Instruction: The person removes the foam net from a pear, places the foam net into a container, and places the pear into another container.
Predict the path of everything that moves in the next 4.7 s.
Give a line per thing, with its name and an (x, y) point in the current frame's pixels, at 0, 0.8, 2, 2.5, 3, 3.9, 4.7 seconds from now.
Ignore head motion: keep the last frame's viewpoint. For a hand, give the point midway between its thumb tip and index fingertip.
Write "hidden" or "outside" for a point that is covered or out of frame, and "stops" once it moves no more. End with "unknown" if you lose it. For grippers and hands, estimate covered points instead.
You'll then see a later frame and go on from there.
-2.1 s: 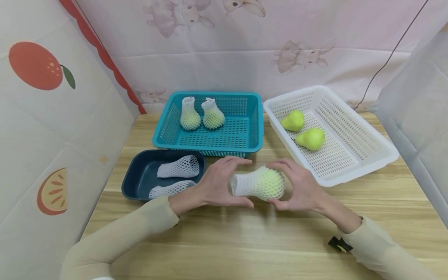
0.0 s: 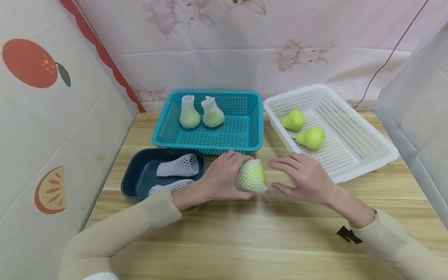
green pear: (251, 176) (253, 180) (260, 177) (269, 172) (281, 166) (295, 160) (297, 160)
white foam net: (247, 176) (247, 180) (248, 177) (241, 179) (222, 176) (203, 171) (174, 159)
left hand: (251, 177) (252, 180) (249, 176) (243, 178) (224, 175) (202, 171) (173, 155)
right hand: (266, 174) (259, 180) (261, 178) (268, 173) (281, 166) (296, 159) (299, 159)

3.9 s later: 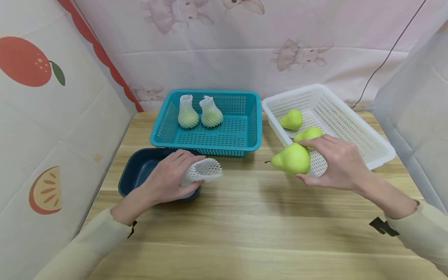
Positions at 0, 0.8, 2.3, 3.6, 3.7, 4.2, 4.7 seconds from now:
green pear: (293, 159) (296, 159) (303, 153) (334, 138) (334, 138) (329, 147) (325, 151)
white foam net: (201, 171) (173, 159) (163, 168) (149, 168) stops
left hand: (201, 171) (171, 155) (173, 166) unknown
right hand: (295, 159) (297, 158) (305, 152) (335, 138) (334, 138) (328, 146) (324, 151)

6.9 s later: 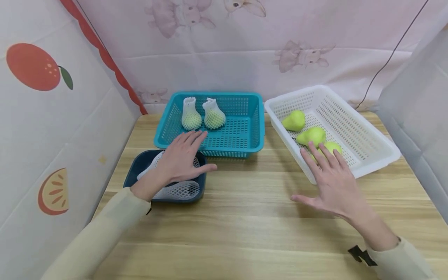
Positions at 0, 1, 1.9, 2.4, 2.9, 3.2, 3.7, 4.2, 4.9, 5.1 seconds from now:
white foam net: (214, 114) (214, 114) (214, 114) (219, 111) (222, 111) (224, 111) (226, 116) (225, 118) stops
left hand: (208, 149) (208, 123) (207, 110) (214, 113) (219, 113) (221, 113) (222, 116) (220, 121) stops
right hand: (293, 173) (287, 180) stops

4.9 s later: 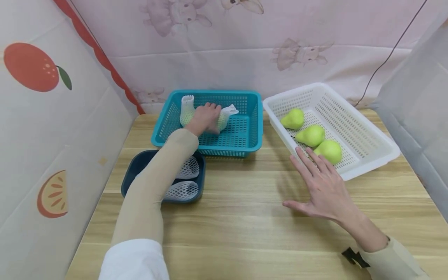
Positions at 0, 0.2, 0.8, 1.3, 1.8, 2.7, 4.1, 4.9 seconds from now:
green pear: (221, 121) (219, 122) (221, 121) (223, 122) (229, 133) (242, 158) (256, 168) (258, 169)
white foam net: (223, 118) (222, 119) (223, 117) (225, 118) (229, 129) (240, 155) (250, 168) (252, 168)
left hand: (216, 121) (215, 122) (217, 120) (219, 121) (226, 133) (237, 159) (251, 170) (250, 173)
right hand: (285, 179) (285, 178) (283, 174) (283, 170) (279, 165) (268, 159) (252, 167) (255, 168)

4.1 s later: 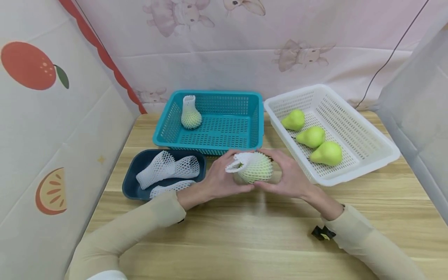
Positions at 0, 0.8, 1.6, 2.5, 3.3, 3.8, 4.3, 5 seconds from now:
green pear: (256, 168) (259, 169) (263, 176) (257, 179) (251, 175) (254, 178) (255, 178) (261, 175)
white foam net: (251, 167) (252, 168) (256, 176) (254, 179) (248, 175) stops
left hand: (251, 170) (250, 173) (248, 174) (258, 177) (250, 176) stops
right hand: (252, 167) (256, 168) (260, 174) (253, 179) (261, 174) (259, 178) (256, 178) (260, 175)

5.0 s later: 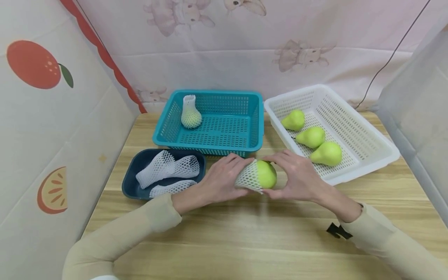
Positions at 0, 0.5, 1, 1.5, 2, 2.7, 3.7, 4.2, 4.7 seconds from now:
green pear: (261, 175) (269, 172) (275, 170) (278, 169) (279, 168) (281, 168) (298, 158) (309, 149) (322, 135)
white foam net: (247, 177) (237, 177) (216, 175) (190, 168) (171, 173) (175, 176) (166, 180) stops
left hand: (250, 176) (241, 177) (220, 174) (192, 169) (172, 173) (181, 175) (221, 177) (232, 180) unknown
right hand: (260, 175) (267, 172) (272, 170) (275, 169) (277, 168) (278, 167) (296, 159) (309, 150) (323, 135)

